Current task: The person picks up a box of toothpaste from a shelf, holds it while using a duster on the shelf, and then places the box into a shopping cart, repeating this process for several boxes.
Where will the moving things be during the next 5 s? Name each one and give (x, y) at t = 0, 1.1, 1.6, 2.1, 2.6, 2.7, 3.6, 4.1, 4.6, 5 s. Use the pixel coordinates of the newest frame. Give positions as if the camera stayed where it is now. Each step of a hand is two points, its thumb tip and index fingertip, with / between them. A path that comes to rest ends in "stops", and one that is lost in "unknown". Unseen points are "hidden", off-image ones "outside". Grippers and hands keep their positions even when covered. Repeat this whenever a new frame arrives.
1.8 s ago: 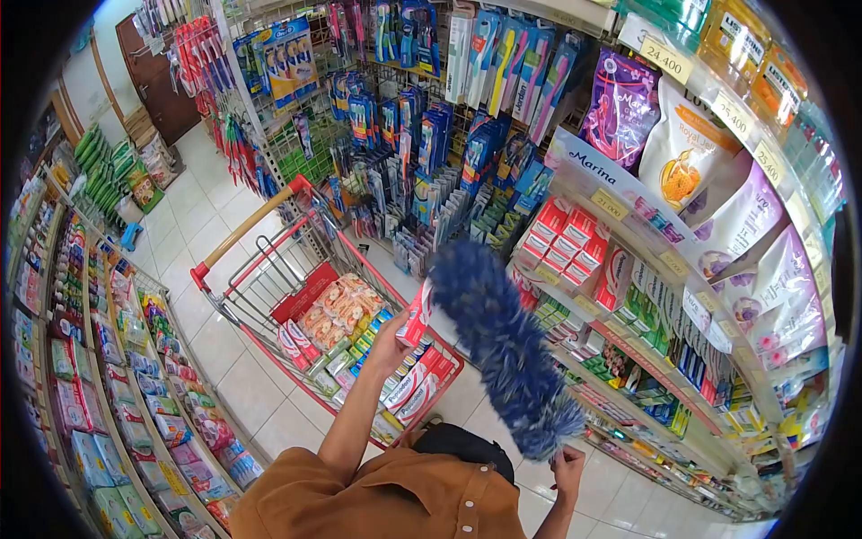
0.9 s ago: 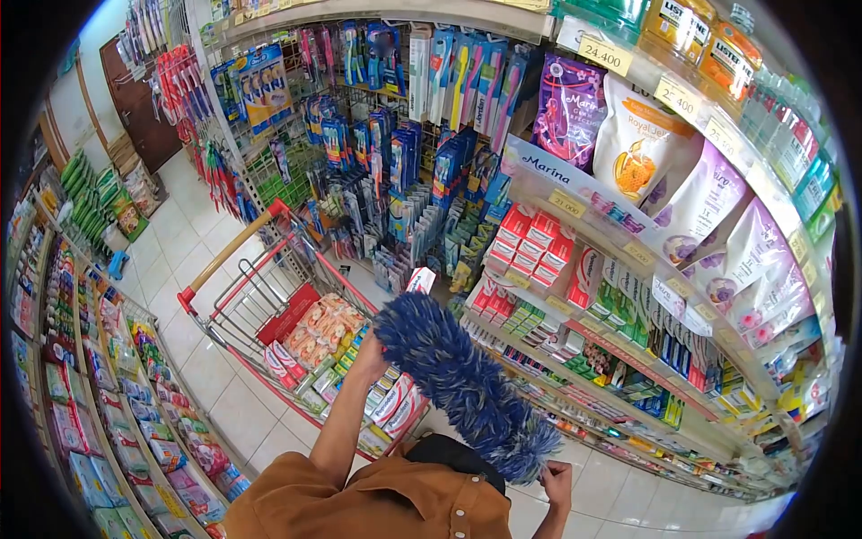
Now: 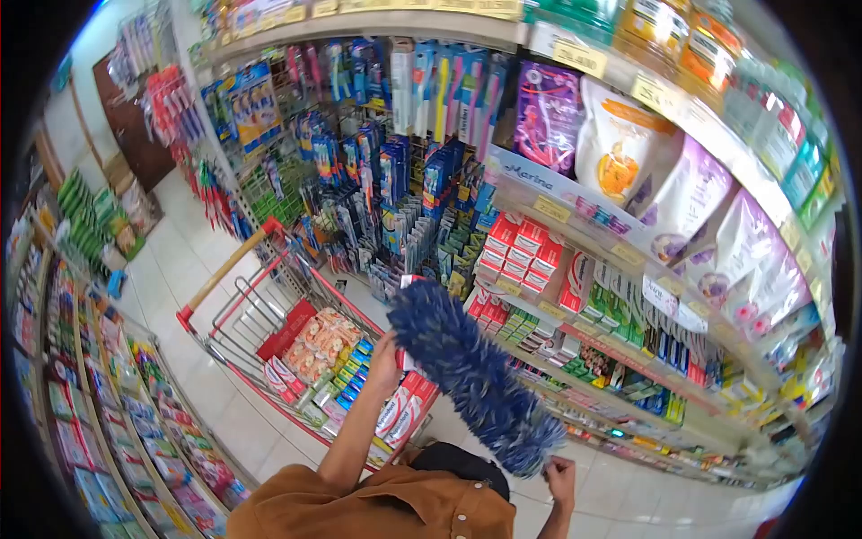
fluffy blue duster: (474, 377) (492, 337) (486, 354) (473, 372) (502, 373) (497, 377) (521, 452) (532, 476) (536, 467) (530, 457)
red and white toothpaste box: (403, 323) (423, 316) (391, 316) (368, 298) (385, 312) (389, 312) (471, 296) hidden hidden hidden
left hand: (396, 333)/(407, 326) (416, 335)/(412, 321) (398, 326)/(392, 316) (376, 305)/(379, 305) (375, 309)/(398, 305) (379, 307)/(403, 305) (473, 299)/(468, 290) (480, 294)/(474, 289) (480, 296)/(475, 294) (465, 300)/(461, 295)
right hand: (549, 461)/(545, 472) (552, 445)/(549, 453) (549, 445)/(549, 449) (540, 462)/(537, 471) (549, 466)/(546, 470) (550, 469)/(548, 473) (549, 522)/(547, 523) outside (540, 535)/outside (538, 526)/(530, 533)

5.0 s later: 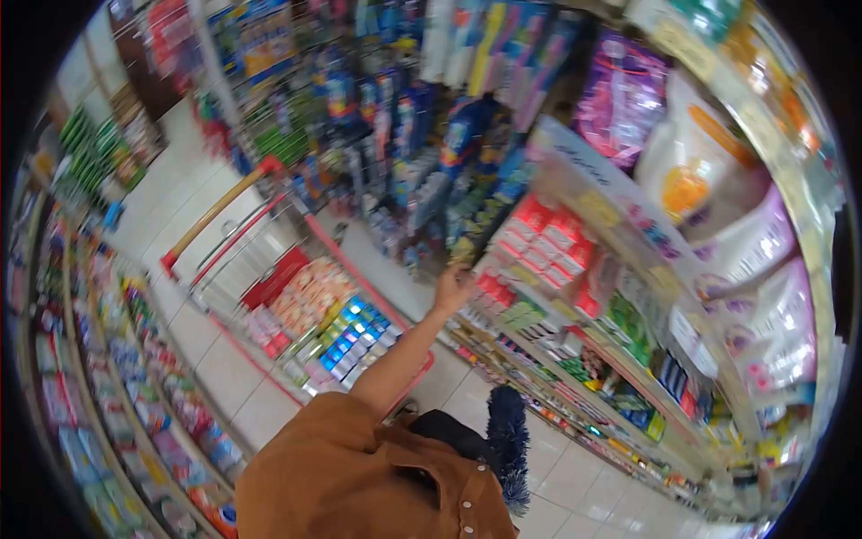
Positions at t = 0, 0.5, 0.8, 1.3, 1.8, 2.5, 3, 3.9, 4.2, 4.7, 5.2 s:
fluffy blue duster: (508, 445) (490, 421) (493, 418) (498, 413) (483, 376) (491, 342) (456, 372) (475, 344) (456, 357) (500, 339) (461, 374)
red and white toothpaste box: (272, 327) (272, 327) (281, 321) (296, 311) (368, 279) (423, 320) (395, 253) (385, 331) (368, 322) (397, 327) (416, 262)
left hand: (472, 276)/(469, 269) (298, 326)/(286, 322) unknown
right hand: (504, 517)/(494, 521) (507, 490)/(501, 496) unknown

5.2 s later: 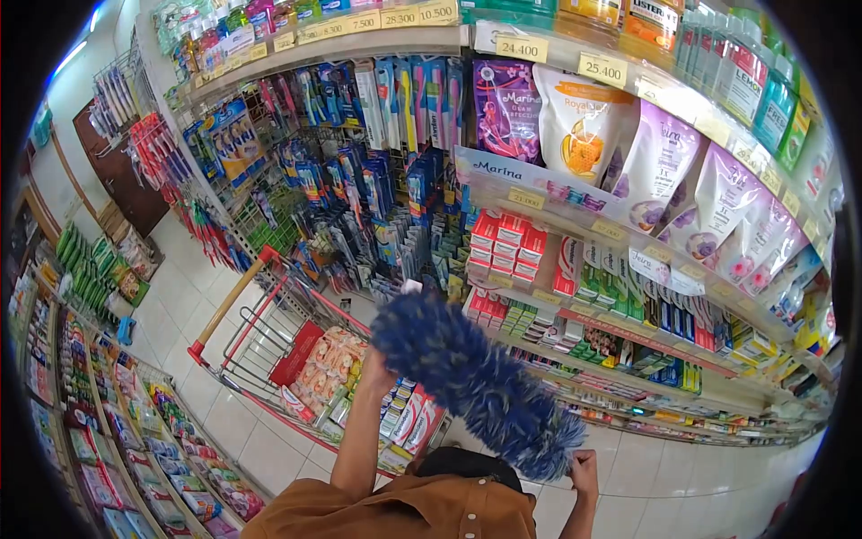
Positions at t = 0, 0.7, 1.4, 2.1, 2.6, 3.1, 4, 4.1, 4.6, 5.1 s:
fluffy blue duster: (475, 384) (498, 353) (508, 344) (454, 380) (527, 333) (486, 361) (487, 350) (502, 333) (478, 374) (497, 341)
red and white toothpaste box: (407, 296) (407, 349) (402, 337) (403, 298) (385, 326) (384, 310) (406, 348) (410, 335) (401, 286) (401, 329)
left hand: (386, 332)/(399, 329) (395, 337)/(410, 336) (389, 327)/(403, 331) (366, 332)/(376, 325) (371, 327)/(383, 329) (369, 320)/(380, 311) (392, 338)/(401, 327) (394, 340)/(411, 330) (383, 323)/(394, 321) (389, 329)/(409, 332)
right hand: (568, 457)/(569, 471) (565, 450)/(574, 453) (582, 437)/(591, 437) (559, 442)/(561, 448) (563, 437)/(553, 444) (569, 442)/(568, 440) (564, 440)/(561, 441) (564, 433)/(560, 433) (563, 446)/(563, 457) (562, 437)/(565, 448)

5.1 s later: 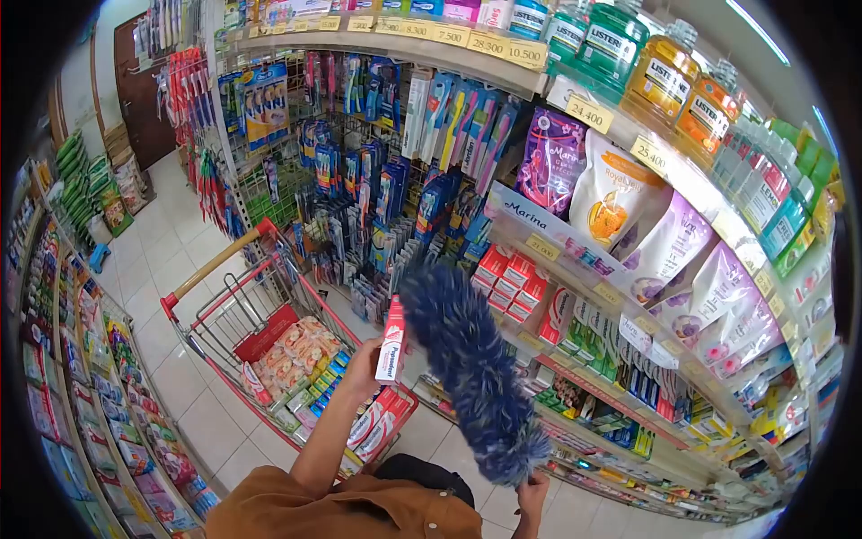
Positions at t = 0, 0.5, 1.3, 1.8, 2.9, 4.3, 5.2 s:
fluffy blue duster: (474, 371) (474, 363) (467, 387) (465, 411) (490, 471) (493, 486) (493, 501)
red and white toothpaste box: (392, 340) (400, 352) (368, 324) (374, 336) (445, 349) (446, 349) (469, 342)
left hand: (381, 336)/(399, 344) (390, 347)/(402, 347) (361, 329)/(358, 323) (366, 332)/(370, 329) (421, 347)/(422, 348) (438, 370)/(431, 363) (471, 335)/(468, 323)
right hand: (517, 474)/(518, 484) (512, 469)/(508, 474) (516, 480)/(514, 487) (511, 496)/(511, 503) outside outside outside

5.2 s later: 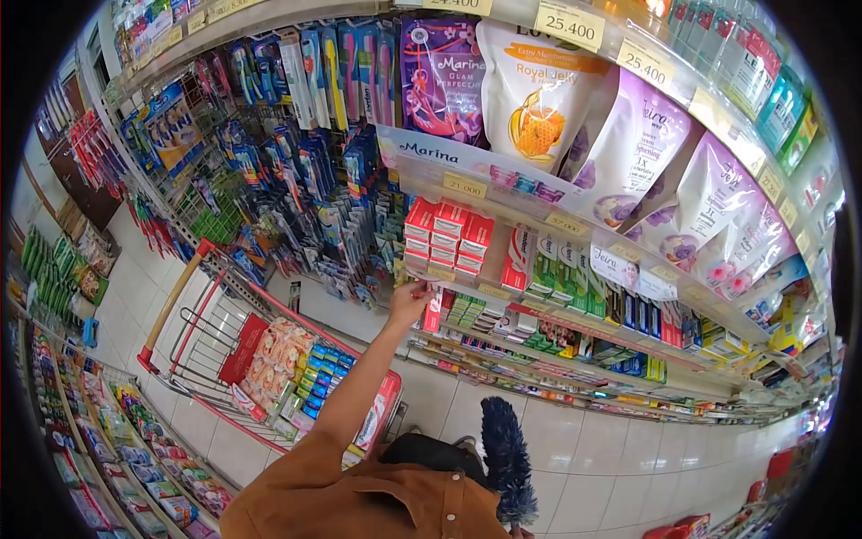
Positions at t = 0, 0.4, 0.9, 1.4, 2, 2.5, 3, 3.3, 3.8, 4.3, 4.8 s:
fluffy blue duster: (508, 461) (506, 477) (505, 469) (487, 443) (497, 448) (444, 381) (409, 382) (447, 344) (453, 339) (418, 390) (432, 369)
red and white toothpaste box: (248, 403) (248, 403) (248, 403) (248, 403) (246, 397) (290, 350) (339, 304) (338, 341) (346, 347) (348, 298) (340, 318)
left hand: (432, 297)/(427, 283) (444, 281)/(438, 268) (449, 276)/(446, 266) (317, 350)/(310, 345) (257, 393)/(254, 403) (281, 361)/(292, 358) (303, 347)/(317, 341) (317, 345)/(332, 343) (326, 359)/(345, 351) (324, 341)/(337, 338) (332, 329)/(344, 327)
right hand: (515, 514)/(509, 522) (516, 505)/(511, 513) (519, 497)/(515, 506) (515, 483)/(514, 492) (521, 492)/(520, 500) (508, 456)/(510, 469) (510, 449)/(507, 454) (517, 447)/(513, 450) (517, 443)/(514, 453) (510, 463)/(512, 474) (526, 454)/(523, 462)

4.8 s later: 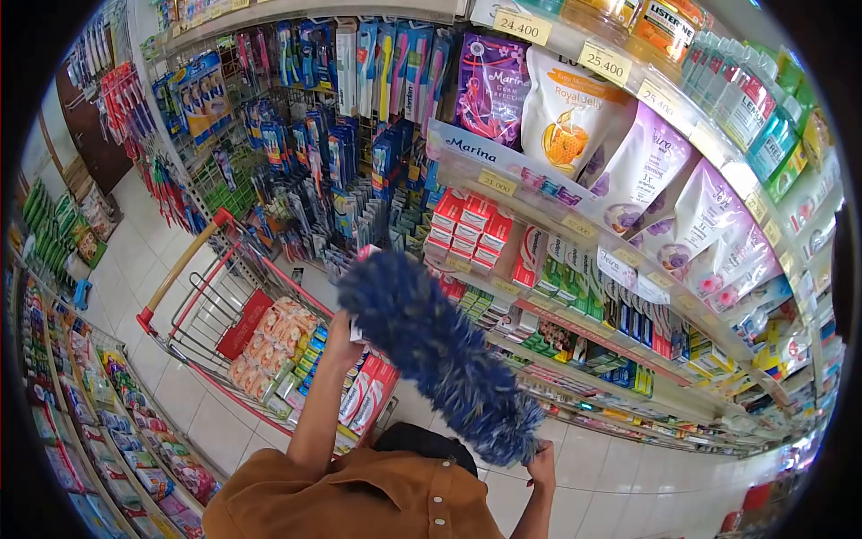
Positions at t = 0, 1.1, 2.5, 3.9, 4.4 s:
fluffy blue duster: (439, 354) (444, 334) (442, 367) (480, 410) (475, 413)
red and white toothpaste box: (361, 294) (384, 308) (356, 303) (384, 333) (394, 332)
left hand: (353, 303)/(364, 303) (381, 326)/(383, 308) (346, 300)/(354, 298) (383, 305)/(400, 316) (389, 329)/(398, 335)
right hand: (522, 443)/(519, 451) (515, 436)/(508, 438) (504, 449)/(502, 459) (522, 479)/(519, 488) (512, 481)/(510, 489)

